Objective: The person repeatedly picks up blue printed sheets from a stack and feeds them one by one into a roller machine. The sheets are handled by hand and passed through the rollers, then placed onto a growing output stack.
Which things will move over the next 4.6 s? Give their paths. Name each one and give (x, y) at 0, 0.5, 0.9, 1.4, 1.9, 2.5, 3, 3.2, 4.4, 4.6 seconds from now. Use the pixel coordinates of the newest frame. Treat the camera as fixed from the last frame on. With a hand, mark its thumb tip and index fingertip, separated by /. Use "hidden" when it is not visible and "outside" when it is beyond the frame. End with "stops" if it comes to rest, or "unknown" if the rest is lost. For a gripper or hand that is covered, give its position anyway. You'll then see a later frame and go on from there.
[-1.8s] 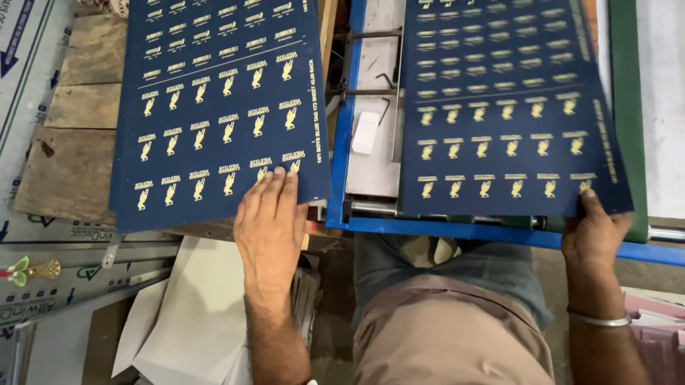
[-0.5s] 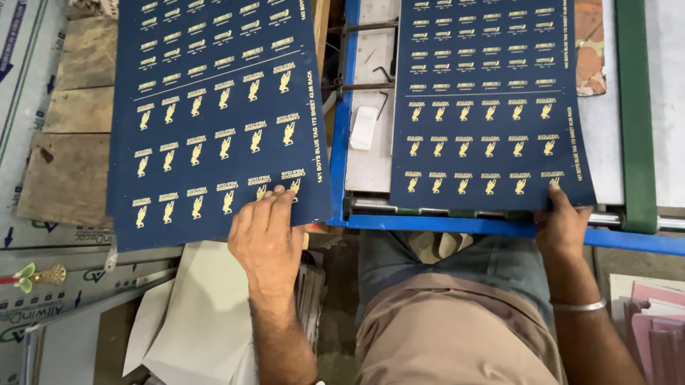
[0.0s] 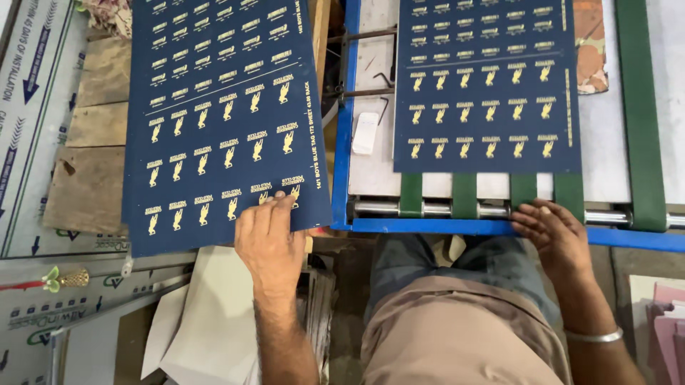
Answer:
blue printed sheet: (223, 91) (230, 96) (349, 108) (493, 96) (494, 137) (489, 91) (487, 55) stops
blue printed sheet: hidden hidden (204, 101) (223, 83) (223, 81) (216, 86) (215, 90) (215, 89) (493, 83) (508, 101)
left hand: (299, 222)/(291, 195) (278, 224)/(279, 193) (460, 276)/(448, 236) (303, 201)/(287, 172) (295, 205)/(292, 178) (295, 208)/(290, 184) (297, 216)/(293, 189) (276, 217)/(276, 189) (298, 201)/(285, 170) (292, 205)/(288, 175)
right hand: (544, 210)/(536, 202) (492, 218)/(479, 204) (462, 218)/(454, 202) (575, 190)/(593, 177) (567, 251)/(571, 244) (557, 187)/(573, 178) (545, 185)/(535, 181) (532, 198)/(518, 192) (586, 182)/(603, 169) (587, 208)/(605, 191)

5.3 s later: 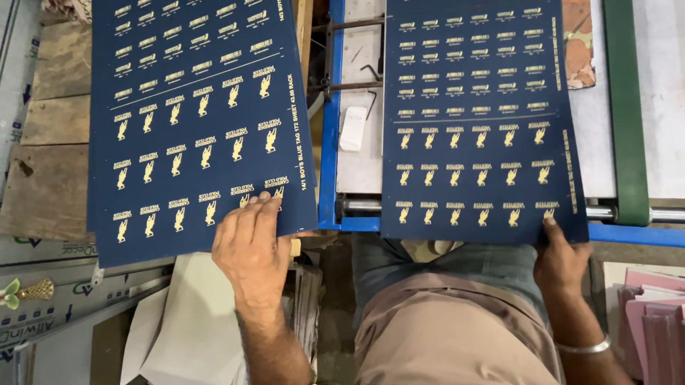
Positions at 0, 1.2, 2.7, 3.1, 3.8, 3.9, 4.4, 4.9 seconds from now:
blue printed sheet: (478, 115) (474, 28) (474, 28) hidden hidden hidden hidden hidden
blue printed sheet: (198, 91) (236, 99) (482, 139) (482, 109) (476, 53) stops
blue printed sheet: hidden (103, 119) (200, 90) (196, 85) (192, 90) (196, 90) (287, 111) (389, 107)
left hand: (277, 223)/(275, 196) (331, 229)/(333, 201) (291, 218)/(280, 189) (285, 220)/(280, 195) (285, 229)/(279, 200) (273, 229)/(272, 199) (416, 252)/(417, 212) (327, 218)/(303, 187)
right hand: (548, 219)/(555, 211) (467, 224)/(444, 202) (550, 252)/(556, 242) (546, 212)/(551, 201) (537, 196)/(526, 188) (531, 201)/(519, 193) (446, 242)/(418, 226) (530, 183)/(531, 164)

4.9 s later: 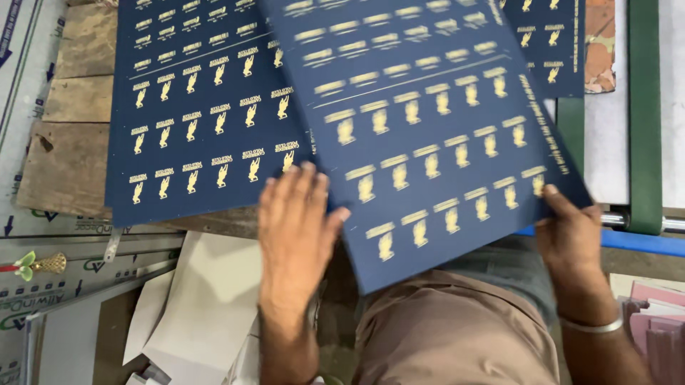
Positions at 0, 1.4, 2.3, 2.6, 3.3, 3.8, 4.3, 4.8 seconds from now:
blue printed sheet: (417, 96) (514, 100) (673, 9) (673, 9) (673, 9) (673, 9) (673, 9) hidden
blue printed sheet: (203, 70) (222, 71) (234, 69) (229, 80) (229, 80) (229, 80) (341, 102) (527, 86)
left hand: (343, 209)/(322, 176) (302, 204)/(301, 179) (307, 211)/(305, 183) (299, 213)/(301, 184) (300, 223)/(303, 189) (299, 223)/(299, 191) (413, 241)/(420, 204) (304, 205)/(278, 173)
right hand: (547, 187)/(549, 169) (557, 205)/(561, 195) (525, 218)/(518, 208) (524, 219)/(518, 209) (520, 226)/(514, 217) (524, 227)/(518, 218) (446, 239)/(431, 203) (584, 190)/(594, 181)

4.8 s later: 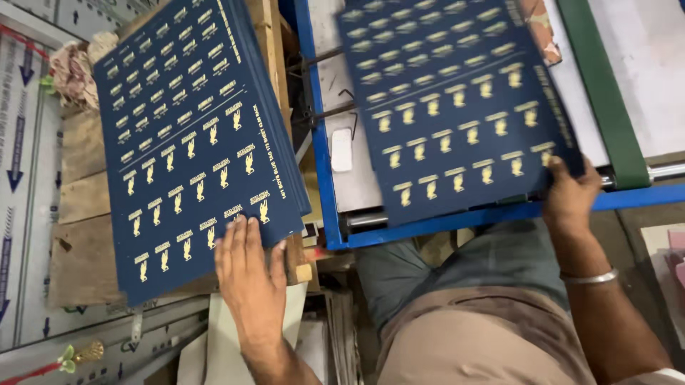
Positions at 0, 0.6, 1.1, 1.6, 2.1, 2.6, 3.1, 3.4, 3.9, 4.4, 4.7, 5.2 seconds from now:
blue printed sheet: (449, 91) (423, 49) (396, 21) (396, 21) hidden hidden hidden hidden hidden hidden hidden hidden
blue printed sheet: (187, 134) (178, 131) (176, 145) (285, 119) (438, 59) (441, 106) (423, 82) (409, 64) (378, 59) (378, 59) hidden hidden
blue printed sheet: hidden hidden hidden (149, 155) (171, 139) (177, 138) (180, 142) (178, 145) (176, 150) (226, 144) (371, 92) (414, 118)
blue printed sheet: hidden hidden hidden hidden hidden hidden hidden hidden hidden (133, 184) (133, 184) (177, 150)
left hand: (282, 243)/(253, 221) (258, 241)/(252, 230) (254, 275)/(244, 247) (408, 252)/(392, 216) (270, 242)/(248, 217) (266, 243)/(252, 219) (267, 247)/(257, 224) (273, 244)/(258, 225) (246, 250)/(234, 222) (370, 241)/(336, 206) (291, 223)/(259, 198) (270, 245)/(260, 218)
right hand: (552, 161)/(558, 151) (519, 107)/(535, 105) (476, 159)/(467, 155) (410, 227)/(397, 215) (532, 139)/(547, 120) (537, 198)/(567, 182) (512, 161)/(535, 142) (499, 142)/(493, 142) (479, 178)/(467, 173) (447, 172)/(443, 148) (530, 146)/(542, 127) (563, 196)/(573, 177)

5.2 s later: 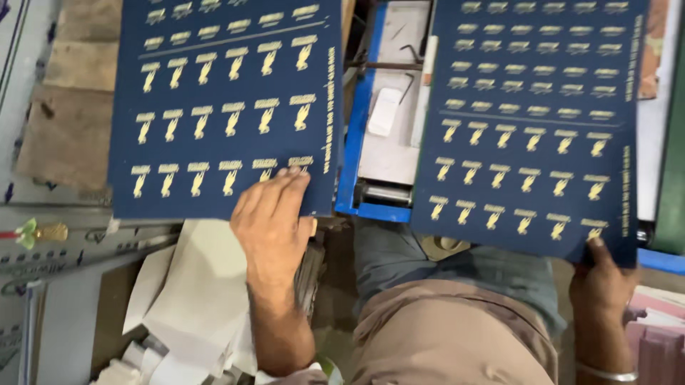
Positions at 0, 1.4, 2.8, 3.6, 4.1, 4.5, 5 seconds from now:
blue printed sheet: (532, 120) (612, 27) (612, 27) hidden hidden hidden hidden
blue printed sheet: (228, 59) (240, 58) (402, 78) (544, 109) (525, 84) (547, 18) (547, 18)
blue printed sheet: hidden hidden (201, 57) (244, 50) (232, 56) (210, 47) (224, 50)
left hand: (302, 207)/(304, 174) (305, 218)/(302, 180) (445, 262)/(422, 207) (298, 206)/(300, 179) (298, 210)/(300, 181) (295, 214)/(292, 179) (289, 214)/(287, 185)
right hand: (595, 241)/(613, 226) (572, 212)/(563, 201) (496, 186)/(490, 169) (587, 230)/(595, 223) (582, 192)/(602, 193) (546, 208)/(544, 197) (535, 218)/(534, 209)

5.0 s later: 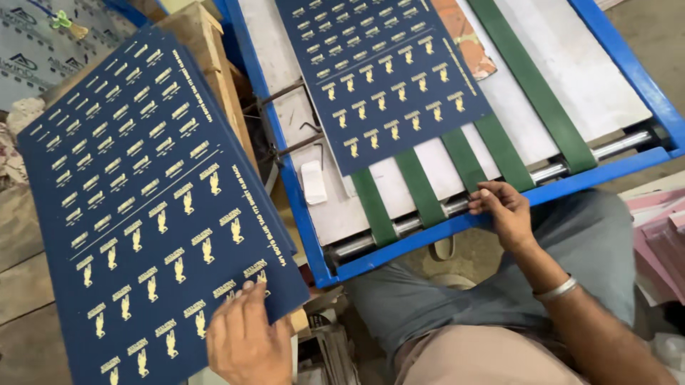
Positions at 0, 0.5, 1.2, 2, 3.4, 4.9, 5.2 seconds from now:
blue printed sheet: (150, 209) (165, 223) (342, 135) (414, 117) (348, 73) (348, 73) hidden
blue printed sheet: hidden hidden (143, 225) (159, 208) (227, 186) (421, 134) (408, 107)
blue printed sheet: hidden hidden hidden hidden (82, 262) (156, 211) (157, 213)
left hand: (274, 306)/(259, 282) (259, 318)/(247, 289) (338, 299)/(293, 279) (273, 306)/(264, 279) (391, 263)/(379, 234) (276, 289)/(261, 273) (276, 294)/(263, 276)
right hand: (485, 193)/(480, 185) (488, 186)/(479, 182) (471, 163)/(470, 147) (508, 178)/(511, 171) (402, 239)/(376, 229) (522, 204)/(528, 192) (500, 165)/(515, 152)

